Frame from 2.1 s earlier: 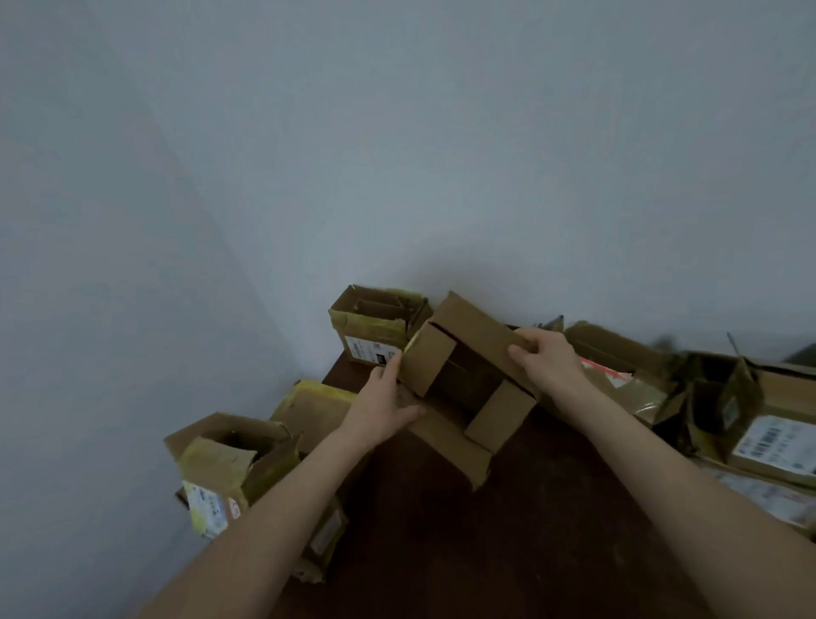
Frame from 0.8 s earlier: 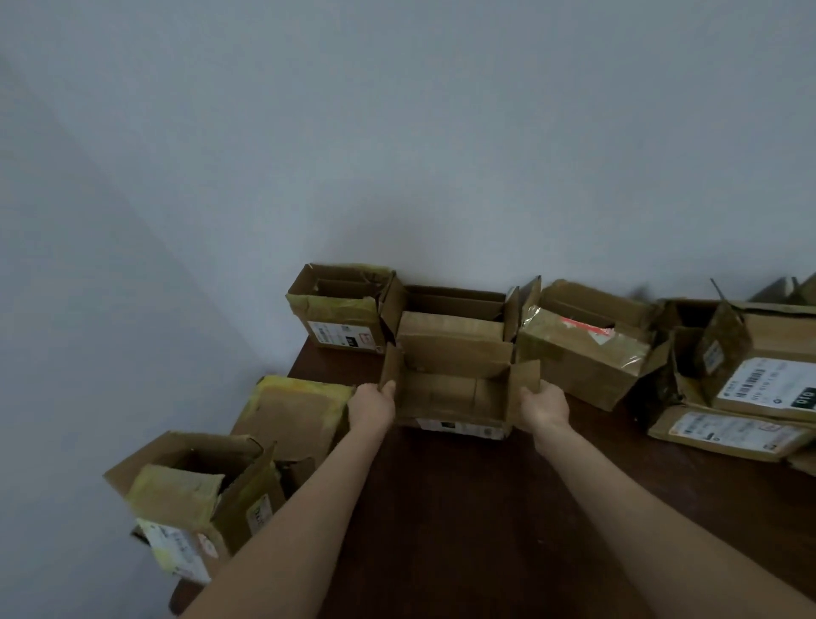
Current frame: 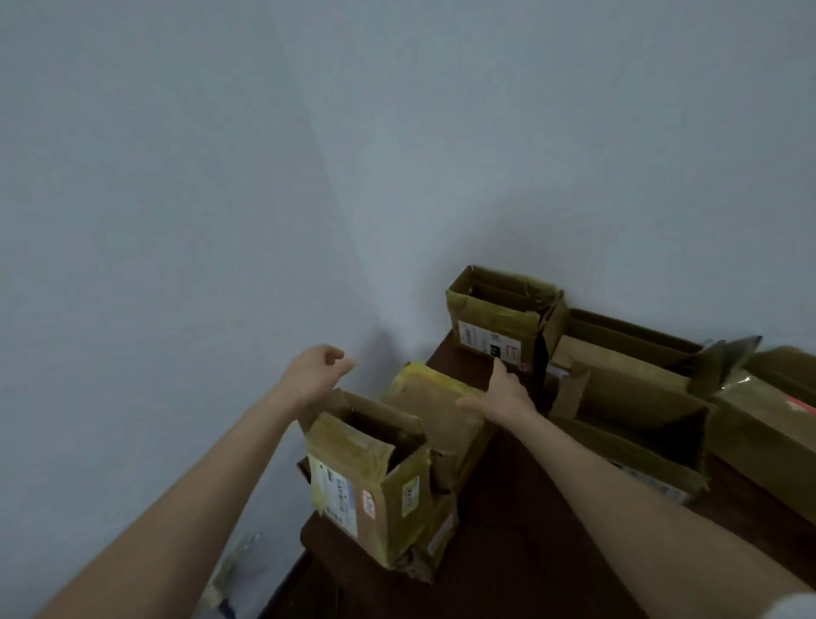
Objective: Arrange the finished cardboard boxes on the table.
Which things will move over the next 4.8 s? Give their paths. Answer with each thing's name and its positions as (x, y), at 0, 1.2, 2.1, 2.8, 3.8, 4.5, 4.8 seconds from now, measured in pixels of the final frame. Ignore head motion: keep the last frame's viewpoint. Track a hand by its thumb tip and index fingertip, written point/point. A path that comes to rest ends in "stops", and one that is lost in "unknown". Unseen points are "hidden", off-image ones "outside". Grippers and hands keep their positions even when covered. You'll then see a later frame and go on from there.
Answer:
cardboard box with bright yellow taped flap: (440, 415) (467, 349) (478, 336) stops
small cardboard box with label and red sticker: (367, 475) (367, 475) (363, 467) (416, 359) (440, 381) stops
worn cardboard box with glossy taped flap: (427, 542) (427, 542) (427, 542) (427, 542) (427, 542) (472, 456) (446, 453)
left hand: (354, 358)/(342, 355) (421, 324)/(425, 340) (343, 369)/(319, 366) (367, 333)/(367, 352) (383, 389)/(349, 373) (424, 454)/(420, 479) (386, 451)/(382, 449)
right hand: (453, 398)/(502, 357) (502, 344)/(517, 358) (394, 412)/(399, 428) (459, 363)/(485, 356) (440, 424)/(469, 426) (476, 468)/(538, 448) (523, 452)/(515, 461)

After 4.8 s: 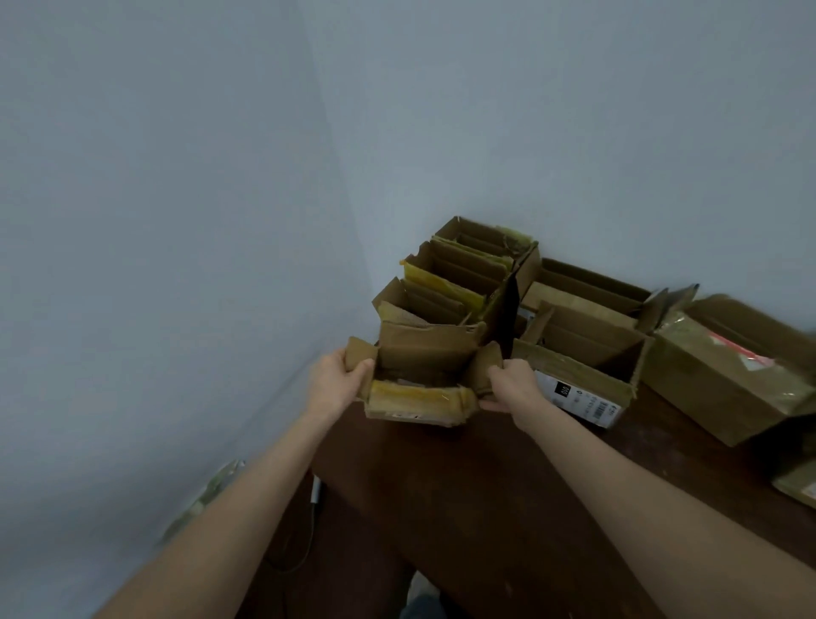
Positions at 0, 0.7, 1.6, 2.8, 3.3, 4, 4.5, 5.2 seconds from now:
open cardboard box with white and black label: (580, 364) (580, 364) (584, 363) (544, 324) stops
worn cardboard box with glossy taped flap: (423, 374) (424, 385) (385, 349) stops
cardboard box with red and white tape: (729, 366) (729, 366) (729, 366) (744, 378) (731, 447) (545, 390) (518, 369) (518, 369)
left hand: (371, 358)/(368, 358) (377, 409)/(396, 405) (552, 363)/(574, 336) (719, 375)/(739, 376) (713, 463)/(760, 457) (502, 428)/(527, 405) (619, 353)/(622, 340) outside
right hand: (490, 368)/(483, 376) (486, 396)/(481, 397) (618, 352)/(660, 347) outside (786, 447)/outside (615, 402)/(602, 417) (653, 343)/(642, 371) outside

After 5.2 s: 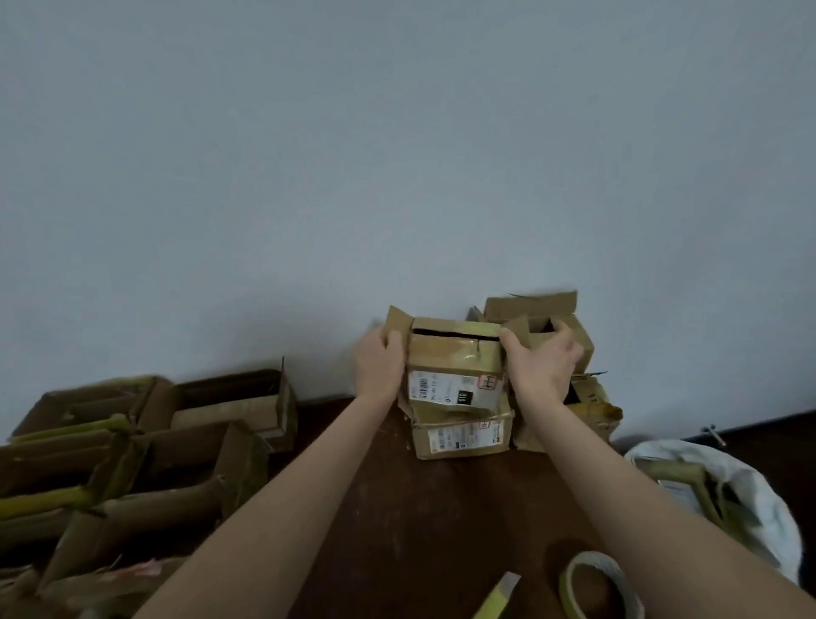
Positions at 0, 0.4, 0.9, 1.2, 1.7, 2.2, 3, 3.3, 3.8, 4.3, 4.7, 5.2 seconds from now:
cardboard box with barcode label and red-marked sticker: (454, 364) (366, 373) (327, 417) (337, 413) (321, 406) (145, 459) outside outside stops
cardboard box with amber tape and long label: (462, 431) (462, 431) (462, 431) (462, 431) (462, 431) (462, 431) (462, 431) (462, 431) (448, 410) (365, 426) (368, 435) (369, 427)
left hand: (391, 336)/(397, 353) (333, 371)/(301, 324) (281, 390)/(275, 396) (306, 437)/(288, 398) (282, 421)/(272, 427) (17, 484)/(9, 476) outside/(7, 611) (245, 461)/(240, 430) (406, 390)/(409, 403) (302, 424)/(316, 434) (301, 428)/(307, 448) (328, 407)/(318, 383)
right hand: (504, 329)/(552, 325) (420, 358)/(430, 384) (365, 395)/(364, 415) (375, 389)/(368, 408) (361, 385)/(355, 394) (207, 431)/(222, 457) (179, 611)/(188, 618) (281, 449)/(284, 480) (467, 410)/(477, 386) (417, 475)/(401, 455) (375, 434)/(423, 414) (424, 402)/(423, 411)

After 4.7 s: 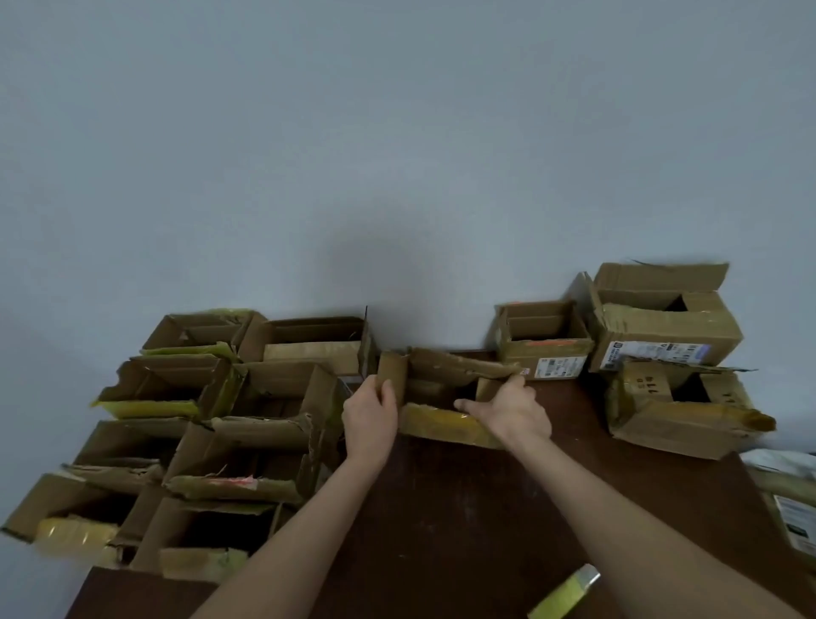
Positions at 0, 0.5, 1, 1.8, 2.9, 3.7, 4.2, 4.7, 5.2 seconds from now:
cardboard box with amber tape and long label: (449, 398) (453, 393) (431, 385) (404, 329) stops
small cardboard box with orange tape strip: (542, 340) (542, 340) (542, 340) (534, 330) (410, 396) (390, 382) stops
cardboard box with printed symbols on flaps: (685, 408) (685, 408) (685, 408) (685, 408) (685, 408) (685, 408) (656, 399) (664, 415) (573, 425)
left hand: (384, 382)/(388, 402) (412, 365)/(403, 339) (387, 424)/(395, 410) (507, 352)/(522, 313) (392, 404)/(397, 400) (507, 350)/(523, 337) (642, 371)/(627, 346) (653, 424)/(612, 387) (525, 405)/(521, 413)
right hand: (457, 399)/(509, 385) (512, 373)/(510, 383) (488, 382)/(489, 378) (545, 359)/(539, 365) (444, 397)/(456, 396) (541, 353)/(536, 356) (709, 362)/(712, 350) (702, 455)/(736, 429) (592, 443)/(628, 448)

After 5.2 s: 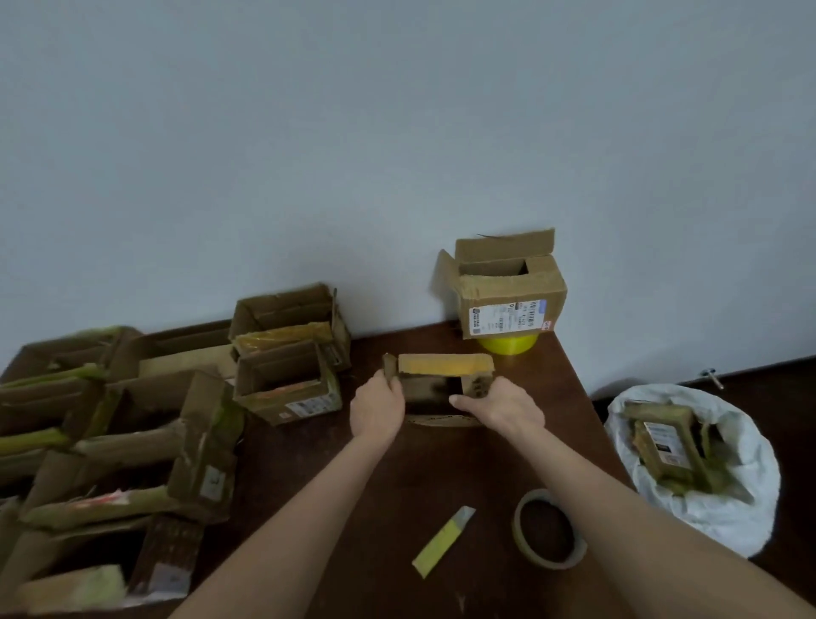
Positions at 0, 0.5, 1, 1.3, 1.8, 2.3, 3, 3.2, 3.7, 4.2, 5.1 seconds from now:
cardboard box with printed symbols on flaps: (440, 387) (372, 392) (389, 430) (314, 444) (256, 439) (258, 440) (252, 435) stops
larger cardboard box with blue and white label: (507, 288) (507, 288) (507, 288) (507, 288) (507, 288) (507, 288) (503, 287) (502, 289) (475, 313) (352, 329) (246, 472)
left hand: (390, 375)/(391, 384) (304, 376)/(310, 387) (338, 415)/(334, 409) (257, 407)/(255, 396) (251, 455)/(265, 425) (287, 425)/(286, 417) (464, 266)/(446, 283) (453, 283)/(451, 291) (413, 307)/(409, 333) (249, 327)/(264, 347) (128, 542)/(126, 530)
right hand: (450, 398)/(484, 398) (425, 369)/(424, 376) (424, 386)/(425, 395) (361, 409)/(362, 421) (301, 402)/(305, 420) (297, 391)/(314, 409) (525, 325)/(534, 310) (544, 324)/(553, 312) (491, 313)/(502, 346) (422, 348)/(418, 357) (328, 444)/(330, 457)

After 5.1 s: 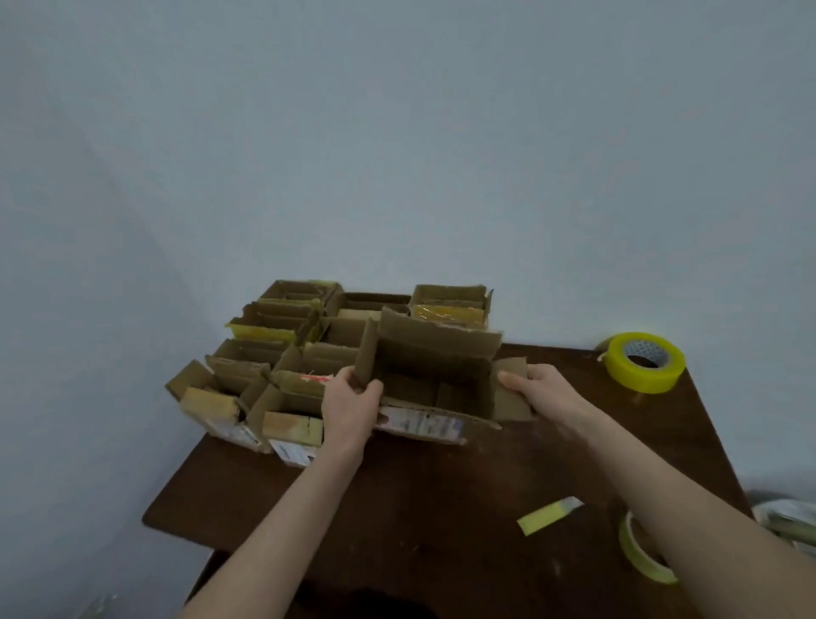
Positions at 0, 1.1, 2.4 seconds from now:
larger cardboard box with blue and white label: (433, 379) (412, 424) (412, 432)
left hand: (375, 381)/(374, 375) (404, 448)/(406, 446) (376, 468)/(393, 451)
right hand: (500, 373)/(496, 386) (474, 418)/(469, 426) (459, 424)/(468, 431)

